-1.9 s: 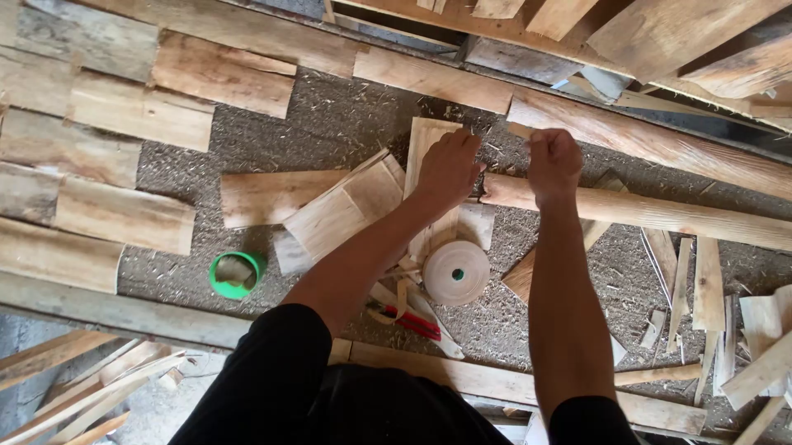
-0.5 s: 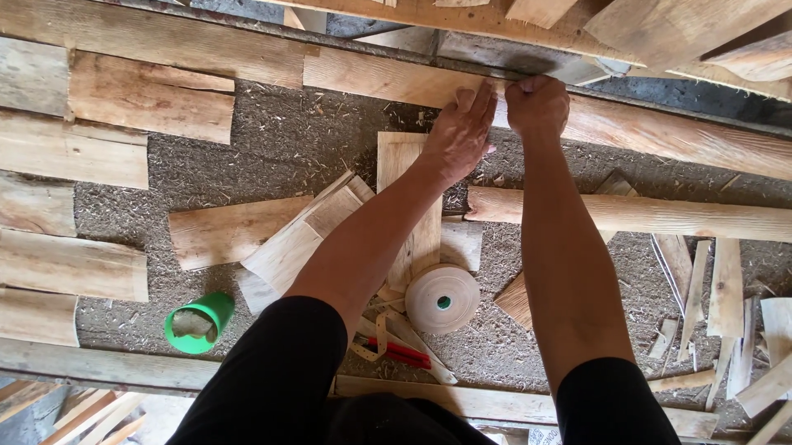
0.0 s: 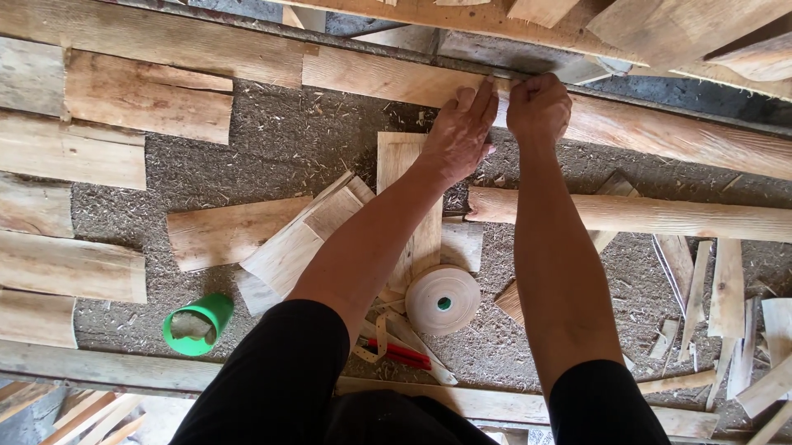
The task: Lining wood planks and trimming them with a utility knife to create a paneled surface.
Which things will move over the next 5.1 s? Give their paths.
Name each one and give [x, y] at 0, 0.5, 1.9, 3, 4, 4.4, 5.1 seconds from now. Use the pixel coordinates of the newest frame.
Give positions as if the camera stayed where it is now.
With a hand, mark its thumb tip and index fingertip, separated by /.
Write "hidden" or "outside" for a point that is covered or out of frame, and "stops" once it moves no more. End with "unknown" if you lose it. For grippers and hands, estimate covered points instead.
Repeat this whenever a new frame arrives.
left hand: [491, 150]/[491, 86] [492, 147]/[492, 88] [483, 156]/[491, 91] [483, 156]/[487, 92] [426, 380]/[425, 374] [290, 388]/[289, 390] [200, 341]/[182, 329]
right hand: [518, 82]/[527, 91] [507, 82]/[530, 90] [502, 116]/[501, 83] [510, 128]/[517, 82] [530, 317]/[527, 318] [481, 315]/[479, 302] [261, 355]/[259, 310]

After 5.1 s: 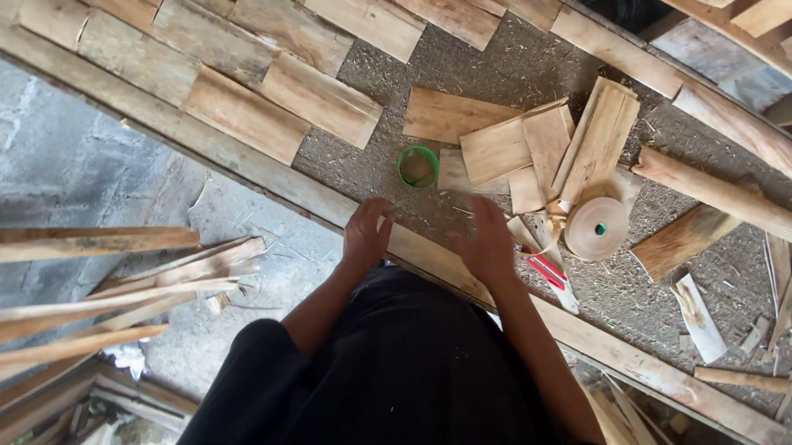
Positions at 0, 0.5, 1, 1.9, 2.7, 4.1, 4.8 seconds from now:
green plastic cup: [417, 167] [432, 167] [574, 244] [655, 297] stops
red utility knife: [543, 269] [543, 269] [543, 269] [543, 269] [573, 268] [586, 282] [586, 282]
orange-brown spotted veneer plank: [452, 116] [452, 116] [452, 116] [452, 116] [452, 116] [483, 118] [506, 130]
left hand: [390, 216]/[383, 201] [377, 247]/[376, 215] [376, 252]/[379, 219] [404, 280]/[393, 251] [399, 281]/[388, 254] [438, 133]/[433, 123] [474, 146]/[476, 135]
right hand: [451, 236]/[470, 196] [421, 188]/[444, 137] [545, 244]/[619, 225] [609, 274]/[647, 267] [587, 275]/[592, 266] [530, 304]/[542, 292] [525, 296]/[534, 286]

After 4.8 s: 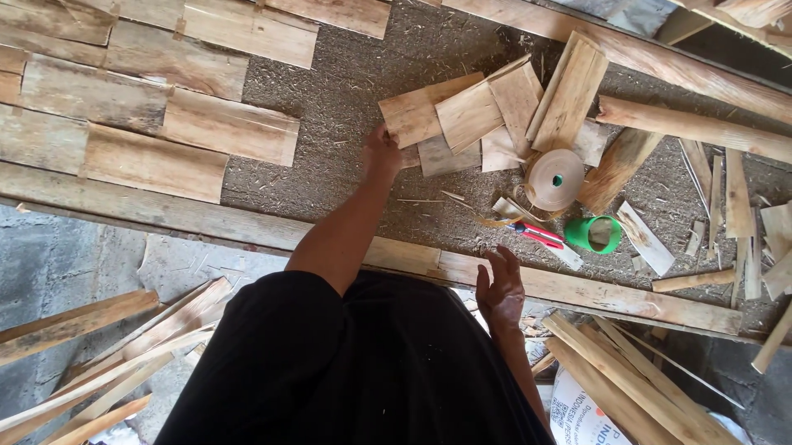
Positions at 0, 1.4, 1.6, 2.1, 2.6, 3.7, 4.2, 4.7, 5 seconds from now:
orange-brown spotted veneer plank: [421, 112] [342, 157] [299, 169] [279, 158] [279, 104] [277, 104] [280, 103] stops
left hand: [397, 136]/[396, 125] [283, 144]/[286, 134] [246, 160]/[254, 148] [238, 156]/[243, 150] [238, 152]/[233, 126] [244, 146]/[237, 118] [257, 140]/[241, 121] [281, 126]/[260, 97] [280, 126]/[259, 96]
right hand: [482, 267]/[489, 255] [383, 219]/[395, 168] [352, 216]/[342, 164] [332, 198]/[319, 150] [333, 144]/[322, 94] stops

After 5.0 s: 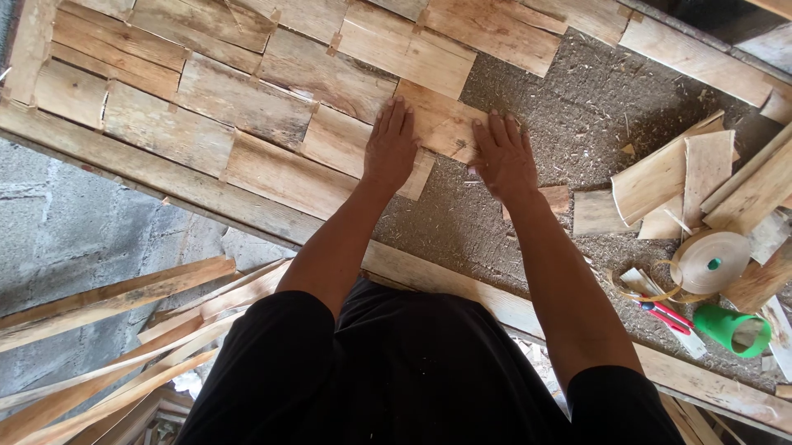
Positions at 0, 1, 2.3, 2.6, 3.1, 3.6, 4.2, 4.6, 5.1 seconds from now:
pale curled-edge veneer plank: [650, 180] [650, 180] [605, 212] [545, 200] [452, 236] [418, 231] [412, 215] [406, 210] [405, 212]
left hand: [419, 139]/[408, 106] [426, 130]/[410, 107] [421, 229]/[388, 201] [455, 277]/[446, 244] [390, 235]/[381, 216] [356, 228]/[351, 214] [370, 264]/[363, 243] [381, 264]/[366, 236] [381, 262]/[371, 235]
right hand: [467, 168]/[478, 118] [553, 181]/[570, 158] [645, 271]/[673, 264] [590, 254]/[618, 232] [507, 262]/[522, 239] [475, 254]/[477, 245] [470, 223]/[474, 215] [464, 222]/[466, 217] [461, 223]/[464, 218]

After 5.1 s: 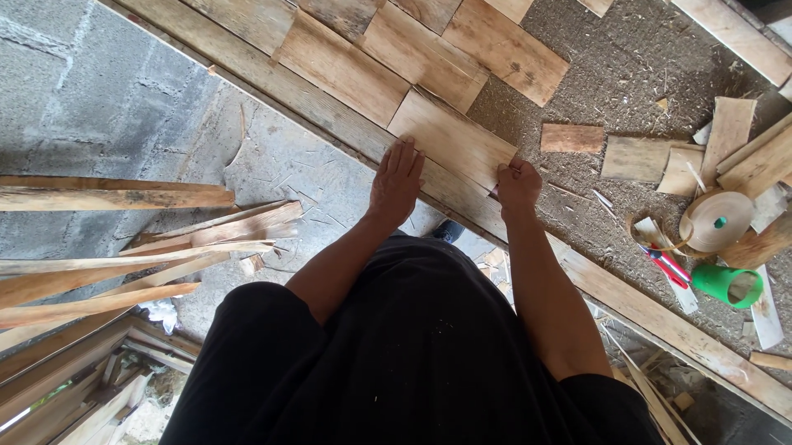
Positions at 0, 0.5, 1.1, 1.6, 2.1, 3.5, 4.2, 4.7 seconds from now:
red utility knife: [667, 266] [667, 266] [667, 266] [667, 266] [667, 266] [667, 266] [633, 269] [636, 264]
pale curled-edge veneer plank: [453, 140] [453, 138] [475, 152] [483, 169] [488, 167] [558, 156] [544, 156] [547, 154]
small reddish veneer offcut: [572, 138] [572, 138] [572, 138] [572, 138] [543, 153] [631, 180] stops
left hand: [424, 182]/[421, 150] [425, 181]/[422, 148] [448, 159]/[437, 115] [436, 181]/[433, 170] [444, 194]/[444, 186] [524, 215]/[569, 167] [504, 214]/[556, 166] [511, 190]/[559, 162]
right hand: [500, 165]/[503, 161] [501, 162]/[505, 160] [531, 164]/[532, 154] [549, 146]/[541, 139] [556, 160]/[553, 136] [642, 259]/[644, 256] [640, 279]/[649, 266] [631, 278]/[643, 270]

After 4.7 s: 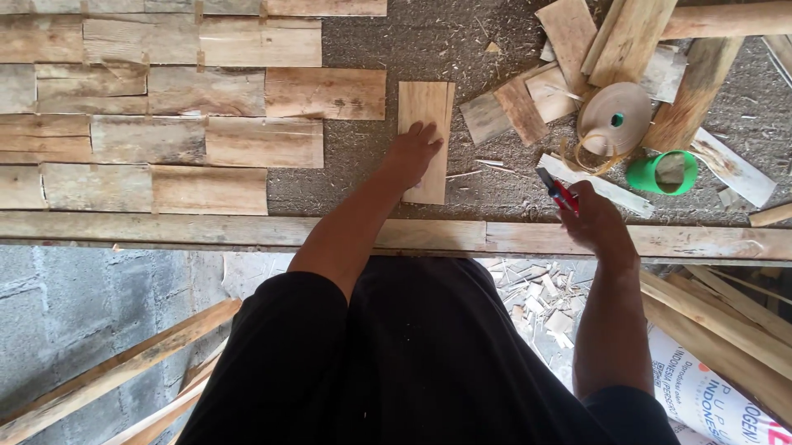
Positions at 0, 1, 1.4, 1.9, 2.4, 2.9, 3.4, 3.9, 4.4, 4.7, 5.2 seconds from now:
red utility knife: [561, 193] [449, 114] [448, 114] [446, 115] [448, 122] [448, 129] [448, 140] [446, 155] [461, 137] [454, 116] [451, 110]
left hand: [414, 186]/[439, 139] [415, 175]/[436, 134] [416, 172]/[437, 132] [408, 186]/[435, 129] [417, 167]/[437, 128] [418, 162]/[437, 128] [417, 172]/[439, 130] [420, 164]/[443, 128] stops
right hand: [560, 210]/[571, 195] [450, 141]/[459, 101] [448, 141]/[460, 101] [452, 137]/[454, 103] [453, 145]/[454, 111] [451, 151]/[453, 121] [451, 161]/[454, 128] [449, 178]/[453, 144] [457, 154]/[463, 125] [457, 132]/[462, 100] [456, 132]/[459, 100]

